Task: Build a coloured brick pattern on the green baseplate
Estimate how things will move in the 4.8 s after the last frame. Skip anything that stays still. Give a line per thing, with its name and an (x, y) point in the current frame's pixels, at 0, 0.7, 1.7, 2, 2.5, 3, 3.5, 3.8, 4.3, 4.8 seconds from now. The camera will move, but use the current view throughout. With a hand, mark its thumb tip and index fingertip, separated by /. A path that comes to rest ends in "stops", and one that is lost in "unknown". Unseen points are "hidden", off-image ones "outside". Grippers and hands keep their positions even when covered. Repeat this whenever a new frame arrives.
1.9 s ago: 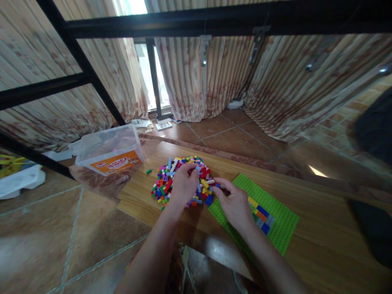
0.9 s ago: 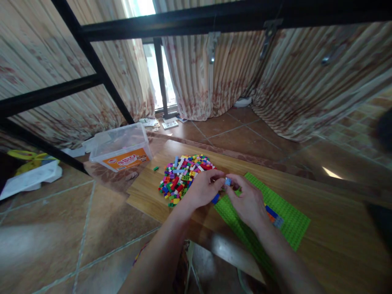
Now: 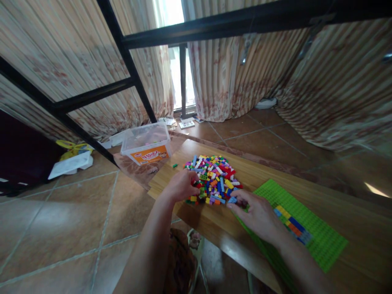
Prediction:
red brick: (197, 185) (231, 182) (244, 187) (246, 189) (246, 189) (291, 176) (298, 200) (288, 208) (281, 207) (278, 207)
left hand: (197, 191)/(198, 184) (239, 190)/(229, 183) (251, 185)/(241, 191) (251, 186)/(239, 192) (247, 184)/(239, 189) (209, 171)/(214, 166) (225, 174)/(231, 172) (269, 207)/(279, 199) (275, 210)/(281, 201) (280, 211)/(280, 199)
right hand: (230, 204)/(230, 201) (231, 193)/(232, 180) (239, 193)/(236, 187) (242, 193)/(238, 188) (243, 192)/(238, 186) (289, 178)/(287, 172) (295, 204)/(286, 196) (292, 211)/(282, 202) (286, 209)/(274, 197) (283, 205)/(276, 196)

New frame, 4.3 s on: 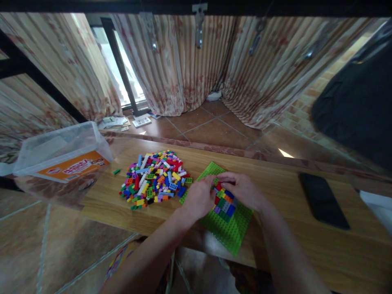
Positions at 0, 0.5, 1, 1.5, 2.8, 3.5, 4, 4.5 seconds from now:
left hand: (214, 190)/(219, 181) (217, 190)/(218, 179) (215, 188)/(215, 177) (212, 185)/(215, 177) (220, 191)/(216, 173) (214, 190)/(216, 175) (214, 185)/(217, 169) (205, 178)/(212, 160)
right hand: (222, 186)/(213, 179) (220, 184)/(216, 178) (219, 184)/(215, 180) (223, 179)/(218, 180) (220, 181)/(218, 182) (217, 185)/(217, 185) (214, 180)/(213, 178) (172, 189)/(169, 181)

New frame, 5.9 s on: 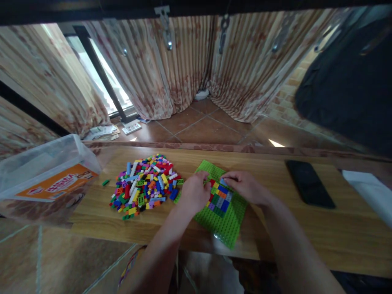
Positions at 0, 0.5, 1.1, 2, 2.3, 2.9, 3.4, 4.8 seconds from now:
light blue brick: (223, 180) (218, 185) (217, 186) (216, 185) stops
left hand: (208, 183)/(211, 179) (208, 188)/(213, 182) (207, 188)/(213, 182) (213, 182)/(215, 182) (212, 181)/(214, 181) (206, 175)/(212, 179) (205, 180)/(211, 179) (160, 183)/(166, 180)
right hand: (223, 180)/(219, 184) (218, 182)/(216, 185) (219, 189)/(219, 187) (217, 188)/(219, 188) (217, 187)/(219, 188) (221, 179)/(221, 185) (215, 180)/(218, 186) (216, 175)/(218, 180)

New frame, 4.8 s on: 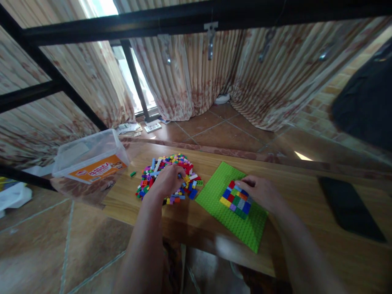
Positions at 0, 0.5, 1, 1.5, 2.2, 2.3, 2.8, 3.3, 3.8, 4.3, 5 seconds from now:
yellow brick: hidden (186, 177) (212, 176) (228, 186) (230, 188) stops
left hand: (181, 180)/(187, 179) (185, 180)/(190, 178) (211, 178)/(216, 179) (226, 185)/(233, 185) (228, 191)/(232, 190) (229, 190)/(233, 189) (228, 190)/(231, 186) (229, 192)/(228, 185) (228, 189)/(229, 188) (232, 195)/(230, 194) (232, 194)/(227, 193)
right hand: (237, 181)/(238, 186) (240, 180)/(239, 187) (245, 175)/(242, 180) (229, 193)/(227, 182) (228, 196)/(231, 189) (230, 196)/(232, 188) (235, 191)/(237, 187) (232, 193)/(233, 185) (235, 194)/(233, 184) (241, 189)/(237, 189) (240, 186)/(237, 187)

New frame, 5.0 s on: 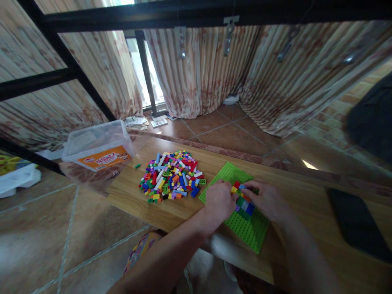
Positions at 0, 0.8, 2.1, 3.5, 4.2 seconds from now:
dark blue brick: (195, 191) (195, 191) (254, 189) (252, 192) (252, 192)
left hand: (234, 195)/(229, 194) (190, 162)/(196, 163) (228, 185)/(232, 184) (229, 187)/(232, 189) (230, 187)/(232, 189)
right hand: (243, 188)/(240, 189) (205, 189)/(205, 187) (257, 196)/(248, 183) (252, 196)/(247, 191) (246, 189)/(250, 194)

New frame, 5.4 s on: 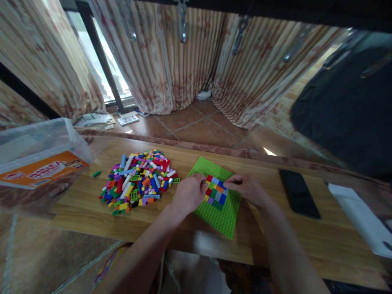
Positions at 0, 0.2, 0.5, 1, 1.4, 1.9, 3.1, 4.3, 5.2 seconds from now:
white brick: hidden hidden hidden (171, 174) (172, 175) (193, 170) (224, 184) (206, 180) (206, 180)
left hand: (205, 183)/(206, 183) (206, 184)/(206, 184) (191, 174)/(195, 176) (167, 176)/(170, 174) (165, 175)/(168, 178) (187, 172)/(189, 176) (204, 175)/(207, 177) (201, 181)/(202, 179) (201, 183)/(202, 180)
right hand: (224, 184)/(224, 187) (224, 184)/(224, 187) (224, 184)/(224, 187) (221, 180)/(219, 181) (214, 178)/(212, 180) (212, 172)/(208, 171) (223, 185)/(222, 181) (211, 179)/(211, 182) (212, 177)/(211, 175)

